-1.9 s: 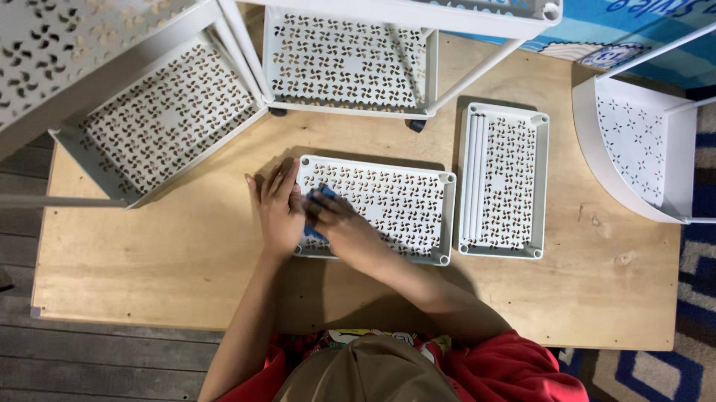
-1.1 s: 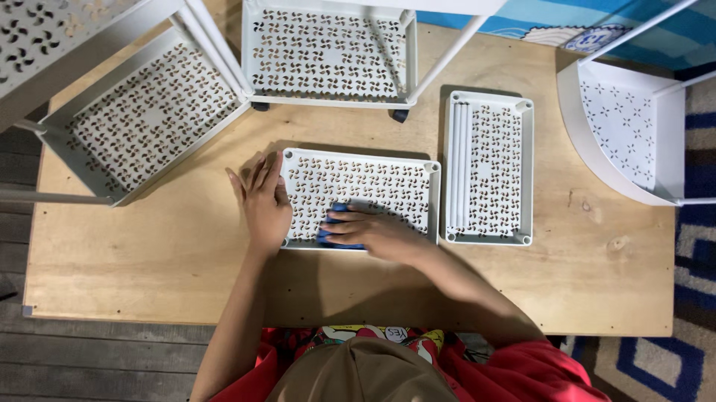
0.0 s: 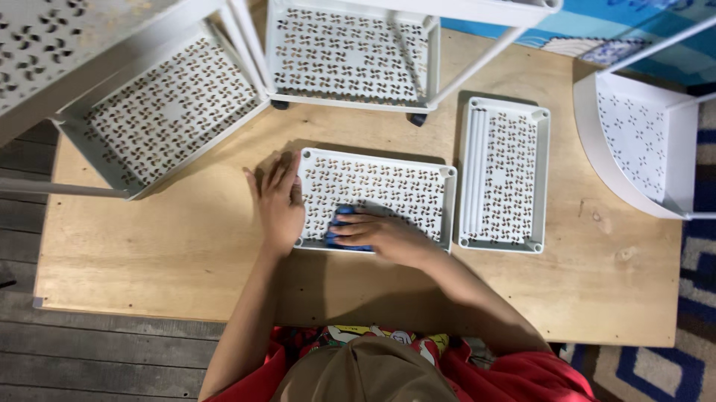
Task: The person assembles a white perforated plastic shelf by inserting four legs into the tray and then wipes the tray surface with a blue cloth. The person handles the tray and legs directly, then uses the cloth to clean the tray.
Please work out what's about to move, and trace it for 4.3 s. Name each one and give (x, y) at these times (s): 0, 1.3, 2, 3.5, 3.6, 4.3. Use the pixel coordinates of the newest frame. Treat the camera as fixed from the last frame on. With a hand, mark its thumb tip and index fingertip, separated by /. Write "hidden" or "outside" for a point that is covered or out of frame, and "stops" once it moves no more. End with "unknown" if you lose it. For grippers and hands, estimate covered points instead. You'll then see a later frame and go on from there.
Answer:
blue cloth: (342, 227) (421, 221) (419, 215) (334, 178) (329, 176) (366, 178)
left hand: (297, 180)/(297, 154) (372, 221)/(364, 185) (349, 219)/(343, 179) (312, 171)/(304, 161) (314, 171)/(303, 161) (305, 169)/(300, 162)
right hand: (371, 238)/(335, 242) (427, 236)/(425, 211) (432, 236)/(421, 205) (341, 185)/(337, 155) (338, 179)/(331, 154) (372, 174)/(367, 158)

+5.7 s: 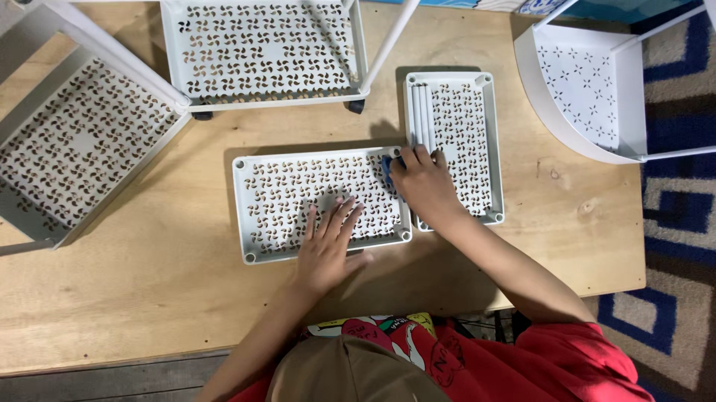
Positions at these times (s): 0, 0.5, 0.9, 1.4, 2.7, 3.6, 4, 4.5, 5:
white perforated plastic tray: (323, 204) (322, 204) (322, 203) (324, 204) (322, 204) (315, 198) (320, 199) (321, 202) (355, 226)
blue cloth: (389, 171) (394, 192) (397, 216) (380, 239) (267, 259) (239, 213) (266, 237) (420, 209) (437, 205)
left hand: (375, 257)/(359, 204) (369, 247)/(346, 202) (369, 247)/(342, 199) (252, 207)/(237, 176) (227, 213)/(232, 178) (205, 215)/(218, 185) (220, 207)/(219, 181) (301, 259)/(310, 250) (303, 230)/(313, 219)
right hand: (400, 179)/(400, 165) (407, 205)/(406, 188) (401, 226)/(405, 217) (390, 255)/(378, 231) (280, 265)/(270, 254) (249, 232)/(247, 208) (287, 244)/(272, 234) (437, 219)/(423, 203) (459, 225)/(452, 196)

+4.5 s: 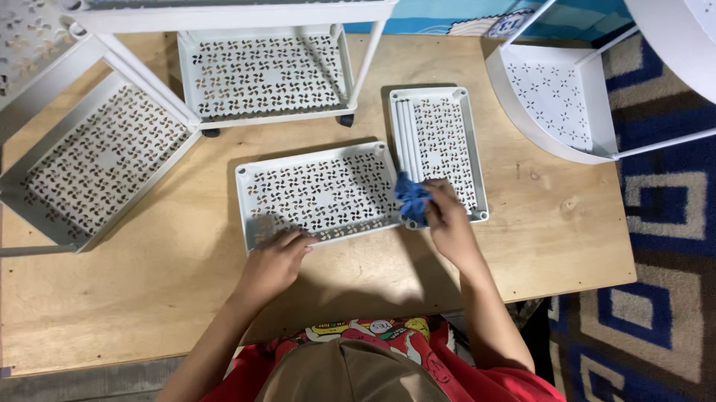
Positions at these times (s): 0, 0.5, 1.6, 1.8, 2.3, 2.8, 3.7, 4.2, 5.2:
white perforated plastic tray: (321, 198) (349, 204) (338, 171) (342, 171) (331, 174) (334, 191) (331, 204) (317, 199) (326, 182)
blue cloth: (411, 199) (420, 184) (276, 163) (287, 164) (344, 161) (319, 178) (282, 189) (375, 179) (265, 177)
left hand: (304, 250)/(313, 242) (305, 208)/(313, 200) (237, 169)/(241, 137) (239, 161)/(249, 139) (237, 170)/(244, 150) (226, 171)/(238, 173) (216, 187)/(236, 176) (206, 191)/(226, 193) (214, 181)/(233, 185)
right hand: (426, 206)/(412, 193) (441, 202)/(431, 173) (264, 192)/(253, 153) (272, 187)/(263, 149) (318, 181)/(315, 147) (301, 205)/(291, 172) (272, 216)/(247, 182) (357, 199)/(351, 170) (244, 212)/(225, 172)

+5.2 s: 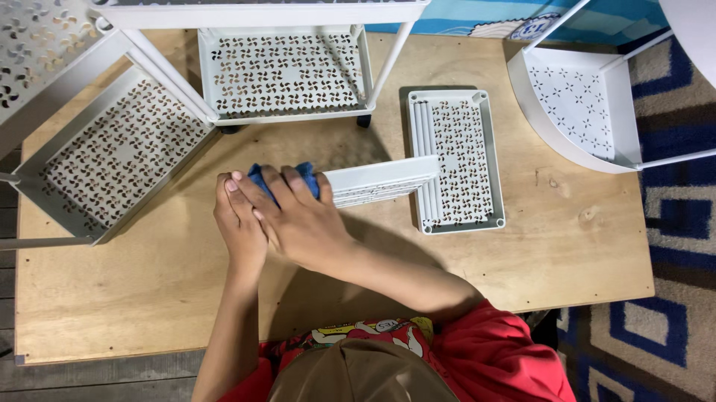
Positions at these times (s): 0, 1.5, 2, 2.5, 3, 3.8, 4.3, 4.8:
white perforated plastic tray: (341, 185) (382, 203) (379, 174) (378, 192) (386, 191) (369, 187) (371, 188) (388, 190)
blue cloth: (282, 181) (405, 191) (292, 179) (323, 184) (437, 177) (414, 162) (450, 175) (319, 194)
left hand: (230, 183)/(249, 187) (277, 190)/(290, 187) (315, 203)/(299, 170) (326, 207)/(308, 175) (313, 203)/(302, 181) (318, 204)/(302, 181) (310, 211)/(292, 190) (269, 214)/(236, 172)
right hand: (261, 215)/(244, 175) (402, 182)/(405, 175) (268, 208)/(261, 166) (298, 220)/(291, 168) (420, 193)/(417, 154) (396, 176)/(389, 141) (444, 191)/(464, 146) (339, 211)/(298, 179)

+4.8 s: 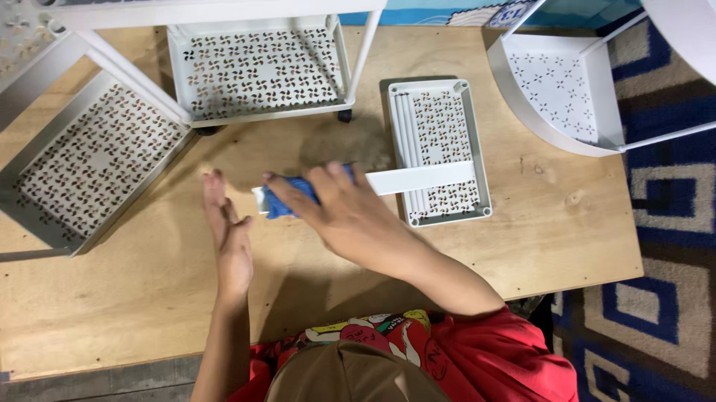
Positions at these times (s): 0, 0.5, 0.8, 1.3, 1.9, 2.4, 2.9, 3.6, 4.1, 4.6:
white perforated plastic tray: (367, 186) (348, 185) (348, 183) (323, 199) (322, 200) (314, 202) (317, 197) (323, 198) (319, 196) (318, 201)
blue cloth: (296, 193) (281, 197) (328, 188) (358, 179) (247, 198) (375, 174) (290, 188) (387, 173) (334, 184) (430, 186)
left hand: (250, 216)/(215, 174) (243, 209)/(251, 194) (249, 213)/(255, 201) (210, 202)/(227, 198) (212, 206)/(226, 203) (209, 206)/(222, 200) (217, 207)/(213, 190) (274, 200)/(272, 170) (273, 201)/(273, 175) (272, 205)/(275, 182)
right hand: (319, 210)/(274, 179) (281, 218)/(249, 185) (308, 212)/(299, 177) (333, 198)/(332, 167) (240, 222)/(239, 188) (369, 185)/(373, 173) (280, 203)/(281, 174) (384, 180)/(381, 162) (321, 198)/(321, 172) (449, 189)/(439, 160)

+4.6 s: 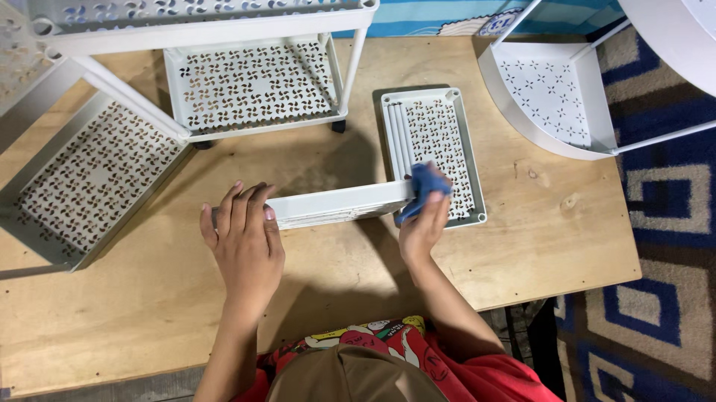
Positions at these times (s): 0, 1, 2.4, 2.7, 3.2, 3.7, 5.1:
white perforated plastic tray: (313, 208) (310, 214) (338, 202) (334, 190) (338, 191) (339, 202) (333, 205)
blue cloth: (423, 190) (399, 194) (275, 170) (235, 175) (246, 212) (272, 204) (285, 171)
left hand: (269, 213)/(271, 190) (285, 223)/(266, 200) (294, 230)/(267, 201) (267, 237)/(229, 206) (265, 241)/(238, 219) (270, 241)/(248, 210) (267, 222)/(249, 185)
right hand: (441, 191)/(430, 164) (413, 193)/(397, 189) (272, 188)/(299, 180) (244, 192)/(250, 182) (226, 235)/(240, 205) (254, 229)/(267, 203) (272, 191)/(295, 181)

